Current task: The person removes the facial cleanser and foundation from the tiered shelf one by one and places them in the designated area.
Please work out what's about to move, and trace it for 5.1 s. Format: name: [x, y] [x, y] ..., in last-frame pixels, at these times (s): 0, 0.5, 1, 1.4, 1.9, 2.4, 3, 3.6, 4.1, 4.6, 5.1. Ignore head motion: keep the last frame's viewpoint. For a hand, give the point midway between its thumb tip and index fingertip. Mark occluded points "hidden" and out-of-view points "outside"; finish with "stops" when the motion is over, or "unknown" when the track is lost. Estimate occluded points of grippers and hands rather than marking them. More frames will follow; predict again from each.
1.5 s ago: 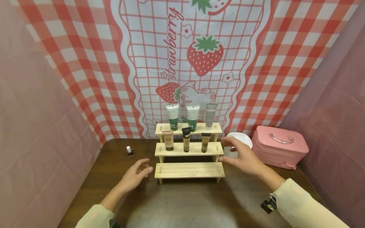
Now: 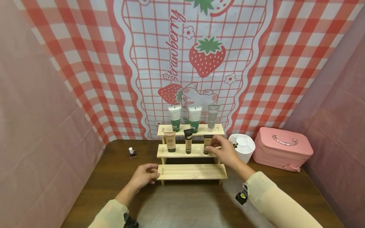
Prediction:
gold foundation tube with black cap: [208, 144] [223, 147] [242, 171] [240, 179] [239, 181] stops
beige foundation tube with black ends: [188, 141] [188, 141] [188, 141] [188, 141] [188, 141] [188, 141] [188, 141] [188, 141] [189, 141] [188, 141] [196, 138]
right hand: [207, 146] [222, 149] [241, 169] [239, 178] [238, 179] [238, 180] [230, 159] [197, 143] [189, 142] [189, 142] [196, 138]

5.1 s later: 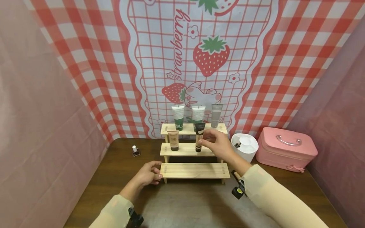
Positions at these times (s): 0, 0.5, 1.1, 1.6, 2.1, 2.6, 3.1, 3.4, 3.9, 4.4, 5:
beige foundation tube with black ends: [199, 137] [233, 146] [254, 173] [257, 183] [258, 184] [258, 184] stops
right hand: [199, 137] [233, 148] [254, 172] [256, 183] [256, 182] [256, 181] [245, 159] [213, 147] [180, 138] [175, 141] [176, 141]

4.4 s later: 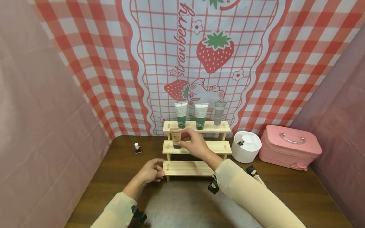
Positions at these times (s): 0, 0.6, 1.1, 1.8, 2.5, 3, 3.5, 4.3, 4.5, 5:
peach BB cream tube: [176, 137] [177, 139] [190, 141] [242, 158] [274, 172] [276, 180] stops
right hand: [178, 139] [179, 139] [191, 141] [242, 157] [274, 170] [276, 177] [275, 178] [276, 176] [275, 170] [250, 137]

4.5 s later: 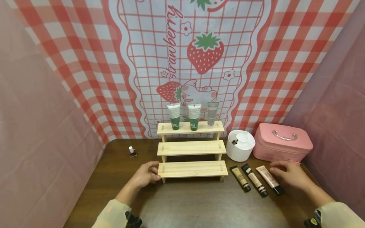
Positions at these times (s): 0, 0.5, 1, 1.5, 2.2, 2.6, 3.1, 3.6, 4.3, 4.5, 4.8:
gray facial cleanser tube: [212, 113] [212, 113] [212, 113] [211, 113] [212, 114] [219, 117] [245, 149] [250, 197] [244, 205] stops
right hand: [269, 167] [243, 136] [219, 120] [213, 115] [213, 115] [220, 119] [246, 151] [252, 197] [245, 204] stops

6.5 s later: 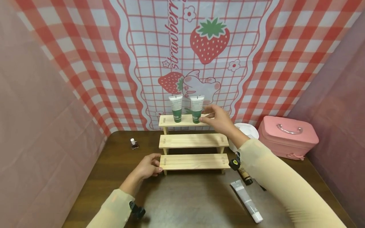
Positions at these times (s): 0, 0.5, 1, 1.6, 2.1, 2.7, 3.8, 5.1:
white and green cleanser tube: [196, 110] [196, 109] [197, 110] [213, 116] [254, 157] [268, 199] [266, 205] [268, 206]
right hand: [201, 113] [198, 110] [198, 110] [214, 118] [256, 157] [270, 195] [269, 202] [203, 119]

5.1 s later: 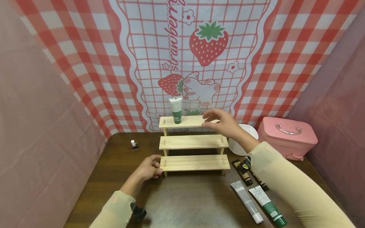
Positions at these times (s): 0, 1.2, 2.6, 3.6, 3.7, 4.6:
white and green cleanser tube: [176, 110] [176, 110] [218, 127] [289, 202] [291, 204] [291, 210]
right hand: [202, 120] [179, 110] [221, 128] [291, 196] [293, 200] [294, 207]

